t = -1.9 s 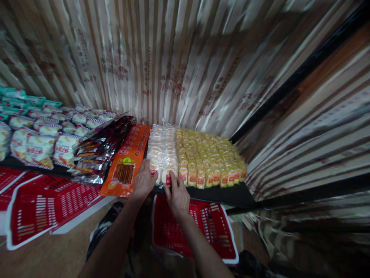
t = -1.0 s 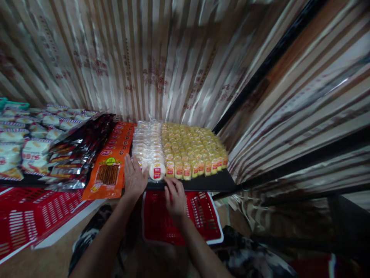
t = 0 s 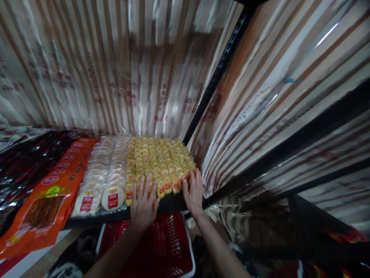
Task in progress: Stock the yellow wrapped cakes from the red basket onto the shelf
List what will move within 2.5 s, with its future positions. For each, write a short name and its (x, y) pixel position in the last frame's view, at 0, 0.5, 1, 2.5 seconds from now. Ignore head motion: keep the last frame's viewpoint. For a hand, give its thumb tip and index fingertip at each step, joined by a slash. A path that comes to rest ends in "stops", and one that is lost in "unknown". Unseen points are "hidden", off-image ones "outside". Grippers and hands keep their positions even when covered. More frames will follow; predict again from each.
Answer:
left hand: (157, 198)/(156, 182) (157, 195)/(156, 181) (162, 195)/(162, 181) (173, 198)/(177, 188)
right hand: (185, 181)/(191, 170) (187, 176)/(193, 167) (186, 175)/(194, 167) (192, 174)/(196, 168)

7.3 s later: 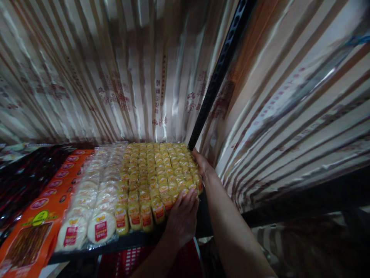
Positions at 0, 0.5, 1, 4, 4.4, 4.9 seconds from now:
right hand: (194, 149)/(183, 154) (195, 147)/(186, 151) (191, 145)/(182, 150) (201, 163)/(196, 161) (208, 183)/(206, 172) (199, 203)/(196, 190)

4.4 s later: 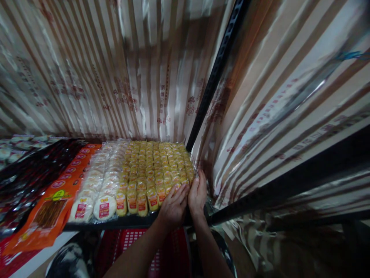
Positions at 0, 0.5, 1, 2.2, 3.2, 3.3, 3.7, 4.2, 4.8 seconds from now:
left hand: (188, 207)/(192, 194) (187, 207)/(192, 196) (182, 217)/(187, 204) (175, 220)/(177, 205) (176, 218)/(178, 203) (174, 221)/(177, 205) (151, 228)/(156, 210) (138, 233)/(143, 213) (123, 230)/(129, 210)
right hand: (198, 179)/(199, 170) (190, 196)/(189, 186) (193, 198)/(190, 190) (187, 196)/(190, 187) (187, 196)/(187, 194) (187, 197)/(188, 195) (174, 205)/(176, 194) (152, 219)/(152, 203) (138, 223)/(139, 205)

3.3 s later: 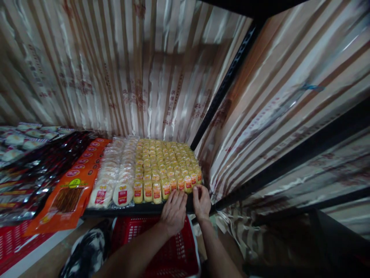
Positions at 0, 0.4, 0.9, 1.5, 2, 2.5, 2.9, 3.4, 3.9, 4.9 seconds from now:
left hand: (185, 209)/(186, 196) (167, 213)/(170, 199) (156, 217)/(159, 201) (143, 215)/(146, 198) (139, 214)/(145, 199) (136, 213)/(145, 197) (139, 210)/(145, 195) (133, 211)/(139, 196) (134, 214)/(141, 197) (138, 221)/(146, 205)
right hand: (196, 188)/(195, 187) (185, 194)/(185, 186) (168, 205)/(167, 192) (155, 209)/(155, 194) (154, 208)/(154, 193) (147, 209)/(144, 191) (149, 205)/(148, 189) (155, 208)/(154, 192) (156, 206)/(155, 190) (156, 206)/(158, 194)

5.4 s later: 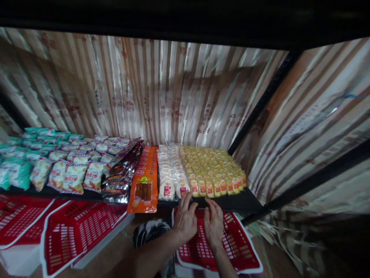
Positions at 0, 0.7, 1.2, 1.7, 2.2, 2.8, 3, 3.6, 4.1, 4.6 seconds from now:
left hand: (190, 215)/(197, 204) (159, 162)/(158, 159) (162, 155)/(159, 152) (164, 156)/(163, 153) (164, 156)/(161, 152) (170, 157)/(168, 152) (173, 158)/(173, 153) (173, 160)/(173, 156) (177, 158)/(177, 154) (181, 162)/(181, 157)
right hand: (207, 208)/(205, 199) (169, 195)/(172, 182) (165, 190)/(165, 178) (162, 187)/(165, 177) (164, 188)/(165, 176) (162, 187)/(165, 177) (163, 187)/(166, 177) (169, 185)/(174, 175) (167, 187)/(172, 175) (166, 185)/(172, 175)

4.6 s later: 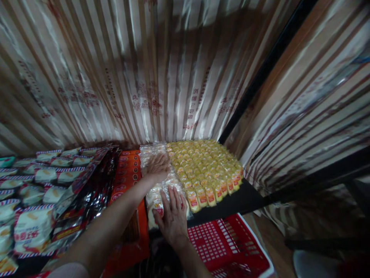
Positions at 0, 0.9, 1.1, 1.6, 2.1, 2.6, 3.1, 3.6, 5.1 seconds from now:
left hand: (170, 168)/(170, 160) (161, 231)/(168, 224) (163, 239)/(168, 232) (160, 237)/(162, 223) (164, 244)/(162, 226) (159, 275)/(162, 249) outside outside (27, 249)/(42, 228)
right hand: (155, 210)/(161, 192) (172, 222)/(176, 207) (177, 227)/(176, 214) (177, 224)/(176, 210) (175, 227)/(174, 212) (170, 231)/(171, 213) (146, 259)/(150, 234) outside/(112, 272) (87, 176)/(93, 175)

